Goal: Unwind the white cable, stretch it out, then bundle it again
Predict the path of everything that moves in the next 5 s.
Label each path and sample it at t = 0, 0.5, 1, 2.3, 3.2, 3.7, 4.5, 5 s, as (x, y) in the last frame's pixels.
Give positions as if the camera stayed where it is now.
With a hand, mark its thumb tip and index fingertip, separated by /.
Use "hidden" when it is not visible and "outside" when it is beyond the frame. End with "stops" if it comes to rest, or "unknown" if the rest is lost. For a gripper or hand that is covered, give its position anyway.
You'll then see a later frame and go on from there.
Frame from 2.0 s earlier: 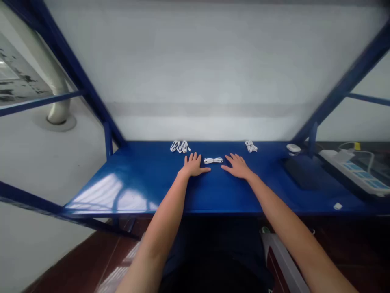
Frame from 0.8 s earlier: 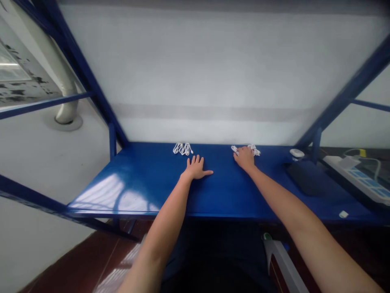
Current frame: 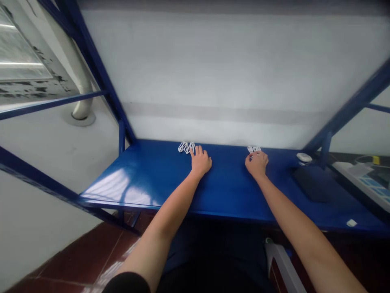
white cable: (191, 147) (194, 147) (216, 163) (218, 166) (218, 169) (219, 170) (218, 169) (216, 169)
left hand: (210, 157)/(204, 151) (205, 153)/(198, 150) (216, 169)/(220, 159) (215, 166)/(216, 167) (217, 168)/(218, 170) (217, 168)/(217, 172) (214, 168)/(216, 168) (214, 168)/(213, 162)
right hand: (249, 157)/(248, 156) (249, 156)/(248, 156) (244, 158)/(242, 159) (224, 169)/(220, 169) (223, 171)/(222, 173) (223, 167)/(221, 167) (223, 166)/(222, 170) (219, 169)/(220, 173)

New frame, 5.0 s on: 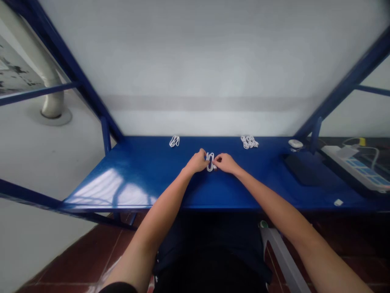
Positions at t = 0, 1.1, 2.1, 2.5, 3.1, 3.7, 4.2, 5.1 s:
white cable: (210, 162) (208, 161) (200, 162) (200, 162) (201, 162) (204, 168) (204, 167) (209, 165)
left hand: (208, 161)/(207, 155) (167, 159)/(165, 161) (142, 165)/(139, 166) (141, 165)/(138, 166) (151, 163)/(150, 163) (200, 159)/(200, 157) (205, 166)/(203, 174) (206, 171)/(208, 172)
right hand: (213, 161)/(214, 166) (247, 162)/(246, 161) (265, 162)/(265, 164) unknown

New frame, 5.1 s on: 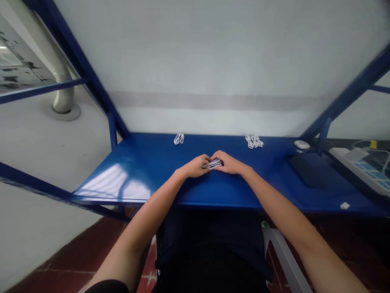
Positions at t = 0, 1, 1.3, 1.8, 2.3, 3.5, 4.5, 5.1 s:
white cable: (213, 164) (211, 165) (213, 164) (212, 162) (219, 151) (230, 161) (229, 158) (226, 155)
left hand: (210, 170)/(211, 170) (210, 169)/(210, 168) (212, 168)/(210, 167) (211, 164)/(211, 165) (221, 147)/(220, 153) (233, 166)/(226, 163) (230, 160)/(226, 165) (227, 157)/(224, 163)
right hand: (214, 168)/(210, 161) (214, 167)/(214, 168) (216, 167)/(216, 168) (216, 165)/(216, 167) (222, 150)/(221, 151) (226, 148)/(230, 159) (259, 151)/(259, 154) (277, 160)/(277, 161)

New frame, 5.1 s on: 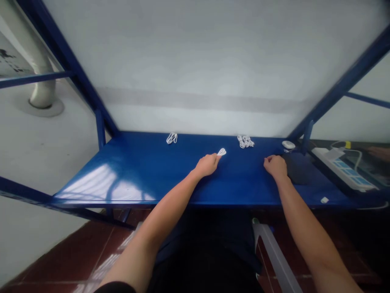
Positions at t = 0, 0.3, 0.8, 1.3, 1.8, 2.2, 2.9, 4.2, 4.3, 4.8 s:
white cable: (219, 155) (221, 156) (223, 157) (225, 165) (221, 161) (220, 159) (223, 161) (218, 162) (218, 162) (218, 157)
left hand: (220, 156)/(217, 162) (221, 158)/(217, 163) (224, 161)/(219, 165) (227, 168)/(222, 167) (223, 164)/(217, 164) (221, 162)/(215, 163) (226, 164)/(220, 158) (227, 157)/(218, 164) (226, 156)/(217, 163) (219, 151)/(220, 161)
right hand: (266, 160)/(266, 160) (268, 161)/(267, 162) (266, 151)/(264, 151) (220, 151)/(217, 152) (223, 156)/(221, 159) (225, 159)/(222, 159) (224, 156)/(226, 162) (224, 163)/(218, 160) (223, 162)/(218, 160) (223, 158)/(219, 159)

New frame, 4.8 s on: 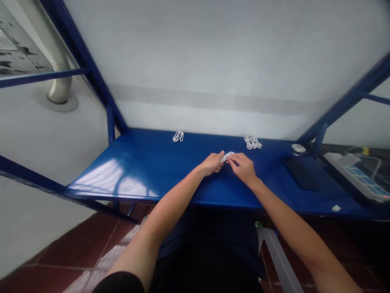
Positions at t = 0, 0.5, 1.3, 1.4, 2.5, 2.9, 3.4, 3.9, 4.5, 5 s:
left hand: (225, 151)/(226, 162) (223, 153)/(227, 161) (224, 154)/(222, 162) (225, 153)/(222, 163) (230, 155)/(224, 164) stops

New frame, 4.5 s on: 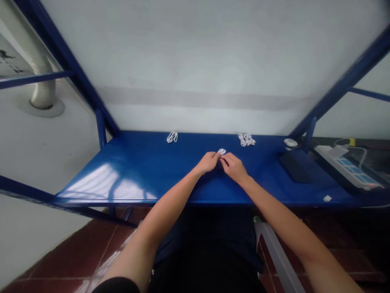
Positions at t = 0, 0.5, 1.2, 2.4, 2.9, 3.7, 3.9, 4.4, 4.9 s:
white cable: (220, 154) (222, 153) (220, 153) (207, 153) stops
small black twist tie: (222, 157) (222, 157) hidden (207, 153) stops
left hand: (220, 152)/(218, 162) (223, 153)/(219, 161) (220, 152)/(217, 161) (203, 154)/(204, 152) (203, 159)/(195, 146) (204, 159)/(196, 146) unknown
right hand: (221, 159)/(218, 160) (220, 157)/(223, 163) (222, 159)/(220, 160) (211, 154)/(208, 151) (216, 158)/(220, 147) unknown

